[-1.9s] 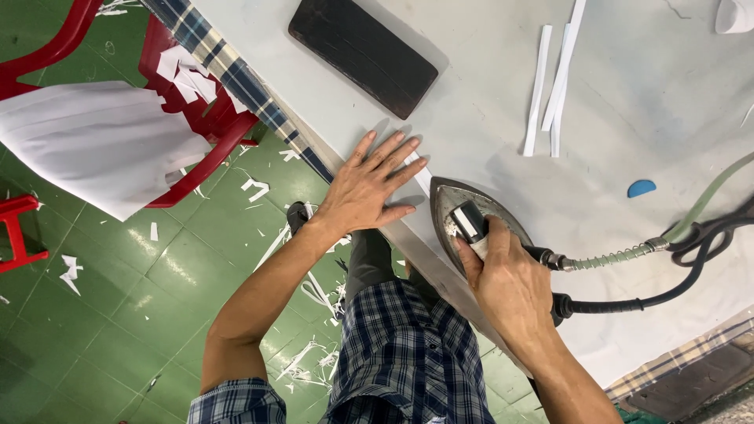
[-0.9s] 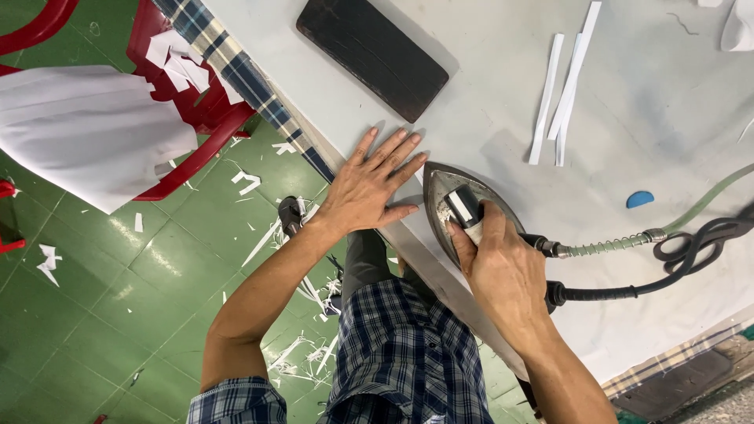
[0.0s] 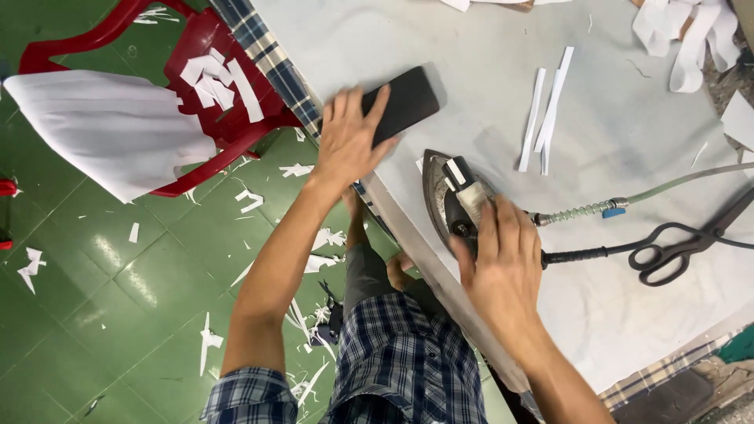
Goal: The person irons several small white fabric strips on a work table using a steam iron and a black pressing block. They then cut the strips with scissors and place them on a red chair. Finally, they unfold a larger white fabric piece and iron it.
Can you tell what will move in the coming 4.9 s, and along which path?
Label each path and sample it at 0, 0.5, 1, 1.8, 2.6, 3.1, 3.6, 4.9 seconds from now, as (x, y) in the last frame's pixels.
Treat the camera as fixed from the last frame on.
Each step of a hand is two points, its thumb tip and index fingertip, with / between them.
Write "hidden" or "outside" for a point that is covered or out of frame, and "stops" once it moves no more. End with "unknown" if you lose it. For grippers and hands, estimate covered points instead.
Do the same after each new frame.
steam iron: (469, 210) (473, 217) (457, 193) (443, 175) (433, 164) (427, 152) (473, 104) (560, 334)
black pressing block: (386, 108) (422, 296) (487, 297) (482, 272) (481, 271) (479, 271) (448, 201) (471, 260)
left hand: (394, 140)/(385, 89) (419, 324)/(426, 284) (473, 312)/(512, 302) (464, 295)/(505, 274) (466, 291)/(510, 273) (480, 295)/(504, 272) (424, 221)/(471, 206) (451, 275)/(497, 270)
right hand: (451, 236)/(485, 205) (449, 210)/(483, 181) (413, 179)/(449, 174) (402, 159)/(434, 147) (392, 144)/(422, 140) (383, 130)/(413, 127) (428, 98)/(461, 81) (577, 322)/(601, 330)

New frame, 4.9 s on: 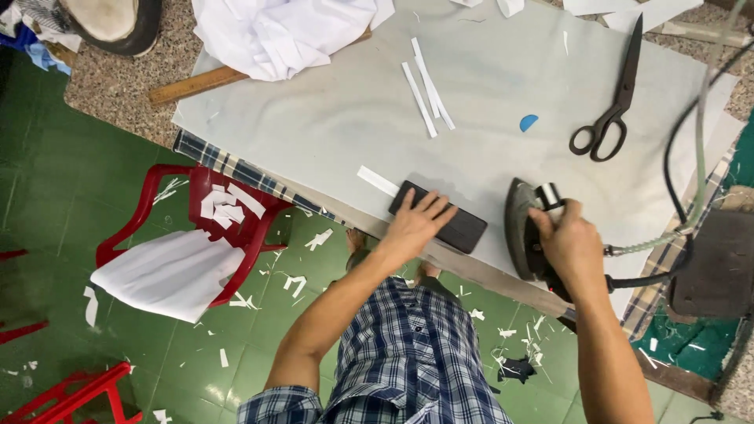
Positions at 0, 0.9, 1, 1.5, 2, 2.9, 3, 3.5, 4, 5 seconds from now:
steam iron: (547, 236) (562, 236) (562, 236) (562, 236) (562, 236) (562, 236) (562, 236) (562, 236) (562, 236) (557, 231)
black pressing block: (438, 217) (297, 119) stops
narrow white fabric strip: (379, 181) (379, 181) (395, 191) (400, 194) (400, 195) (394, 192) (395, 191) (384, 182) (391, 189) (393, 189)
left hand: (427, 236)/(455, 211) (358, 172)/(362, 157) (376, 182)/(380, 170) (381, 188)/(378, 179) (385, 191)/(381, 182) (370, 178)/(375, 177) (369, 177)/(374, 176) (343, 168)/(355, 162) (403, 238)/(411, 222) (424, 236)/(421, 204)
right hand: (531, 213)/(564, 210) (467, 239)/(479, 230) (449, 231)/(456, 224) (426, 207)/(431, 203) (423, 207)/(430, 199) (424, 216)/(421, 212) (422, 217)/(420, 211) (415, 225)/(419, 206) (418, 223)/(419, 206) (555, 220)/(564, 221)

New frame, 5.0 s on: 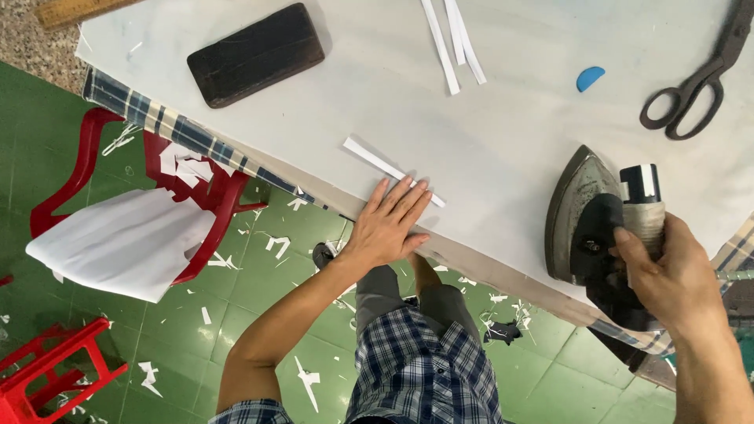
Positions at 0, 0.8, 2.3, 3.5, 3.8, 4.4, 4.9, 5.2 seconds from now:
steam iron: (608, 236) (517, 244) (501, 231) (532, 242) (513, 237) (507, 234) (507, 234) (495, 223)
left hand: (431, 235)/(431, 191) (431, 236)/(432, 191) (417, 221)/(418, 178) (427, 227)/(428, 183) (427, 227)/(427, 182) (413, 214)/(414, 172) stops
right hand: (622, 232)/(630, 231) (482, 259)/(511, 226) (466, 240)/(492, 218) (506, 255)/(536, 224) (477, 252)/(505, 218) (472, 244)/(500, 216) (474, 242)/(500, 215) (461, 230)/(487, 205)

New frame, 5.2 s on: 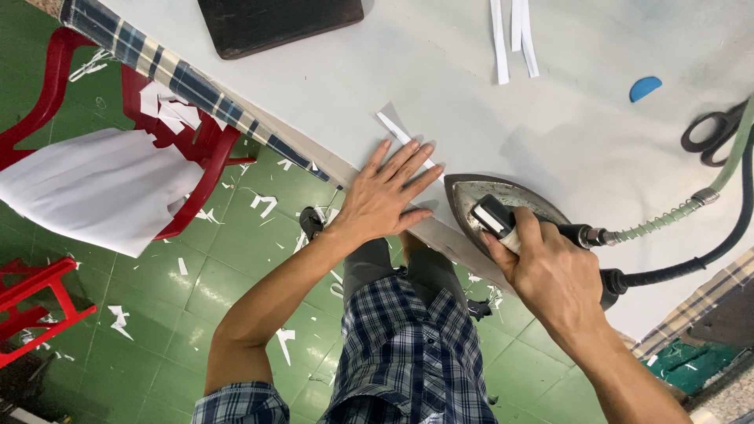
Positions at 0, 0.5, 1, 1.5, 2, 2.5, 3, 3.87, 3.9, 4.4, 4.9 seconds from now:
steam iron: (518, 230) (514, 224) (509, 218) (498, 208) (521, 230) (523, 235) (501, 212) (503, 212) (502, 212) (494, 202) (491, 199)
narrow white fabric strip: (422, 157) (420, 156) (420, 157) (417, 154) (424, 160) (425, 160) (418, 154) (420, 158) (419, 158) (413, 150) (408, 147)
left hand: (436, 211)/(445, 167) (420, 198)/(427, 151) (420, 196)/(426, 150) (412, 187)/(415, 139) (424, 207)/(434, 162) (423, 205)/(435, 162) (415, 194)/(423, 149) (422, 197)/(427, 147) (422, 197)/(427, 147) (410, 182)/(412, 133) (408, 183)/(408, 134)
right hand: (490, 238)/(521, 216) (484, 236)/(514, 205) (477, 231)/(510, 201) (468, 218)/(502, 190) (489, 239)/(521, 214) (493, 245)/(522, 219) (471, 222)/(503, 196) (476, 223)/(508, 197) (476, 222)/(508, 197) (467, 214)/(500, 186) (465, 209)/(498, 183)

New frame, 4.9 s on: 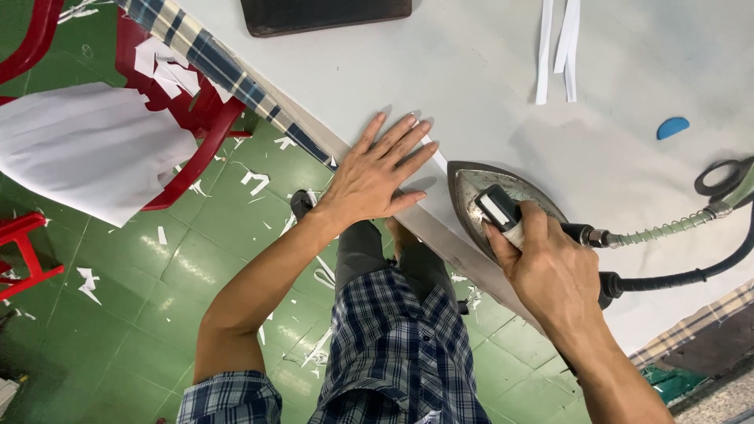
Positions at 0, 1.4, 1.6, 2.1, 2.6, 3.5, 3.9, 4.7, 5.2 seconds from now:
steam iron: (517, 223) (503, 200) (504, 199) (494, 188) (494, 186) (476, 169) (480, 187) (489, 198) (481, 186)
black pressing block: (326, 14) (326, 14) (326, 14) (326, 14) (326, 14) outside (311, 54) (361, 211) (519, 271)
narrow white fabric strip: (437, 157) (428, 141) (428, 141) (421, 130) (421, 130) hidden hidden hidden hidden
left hand: (431, 193)/(440, 144) (422, 178)/(430, 126) (420, 176)/(429, 124) (418, 170)/(425, 122) (416, 166)/(421, 116) (361, 27)/outside (343, 85)/(308, 41) (392, 245)/(371, 195) (495, 299)/(551, 285)
right hand: (489, 229)/(526, 207) (473, 209)/(513, 187) (475, 210)/(514, 187) (465, 196)/(505, 175) (464, 196)/(501, 166) (445, 164)/(488, 149) (444, 173)/(482, 141) (450, 190)/(479, 141) (428, 173)/(473, 156)

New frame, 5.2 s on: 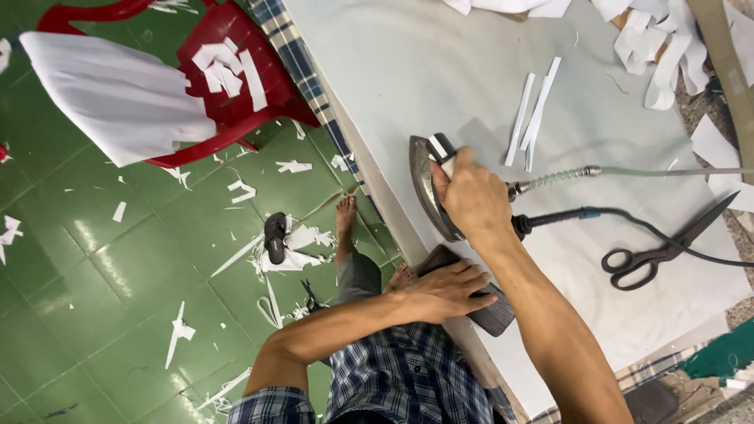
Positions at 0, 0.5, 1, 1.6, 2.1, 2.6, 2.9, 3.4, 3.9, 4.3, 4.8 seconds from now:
steam iron: (459, 191) (443, 164) (434, 148) (422, 129) (412, 117) (510, 113) (501, 237) (480, 298) (577, 360) (599, 361) (613, 374)
black pressing block: (467, 290) (466, 259) (463, 243) (465, 246) (464, 249) (425, 157) (409, 133) (417, 168) (510, 250) (532, 250) (537, 258)
left hand: (442, 312)/(489, 300) (463, 263)/(488, 268) (461, 228)/(483, 240) (454, 240)/(481, 250) (443, 252)/(486, 258) (413, 160)/(454, 163) (399, 145)/(443, 139) (411, 192)/(455, 186) (521, 284)/(551, 277) (548, 295)/(581, 275) (410, 250)/(425, 218)
right hand: (428, 168)/(458, 171) (407, 140)/(439, 136) (395, 118)/(428, 113) (381, 95)/(414, 94) (370, 78)/(400, 77) (471, 82)/(507, 68) (494, 203)/(528, 202) (476, 288)/(497, 293) (656, 383)/(667, 395) (578, 383)/(651, 402) (615, 253)/(662, 257)

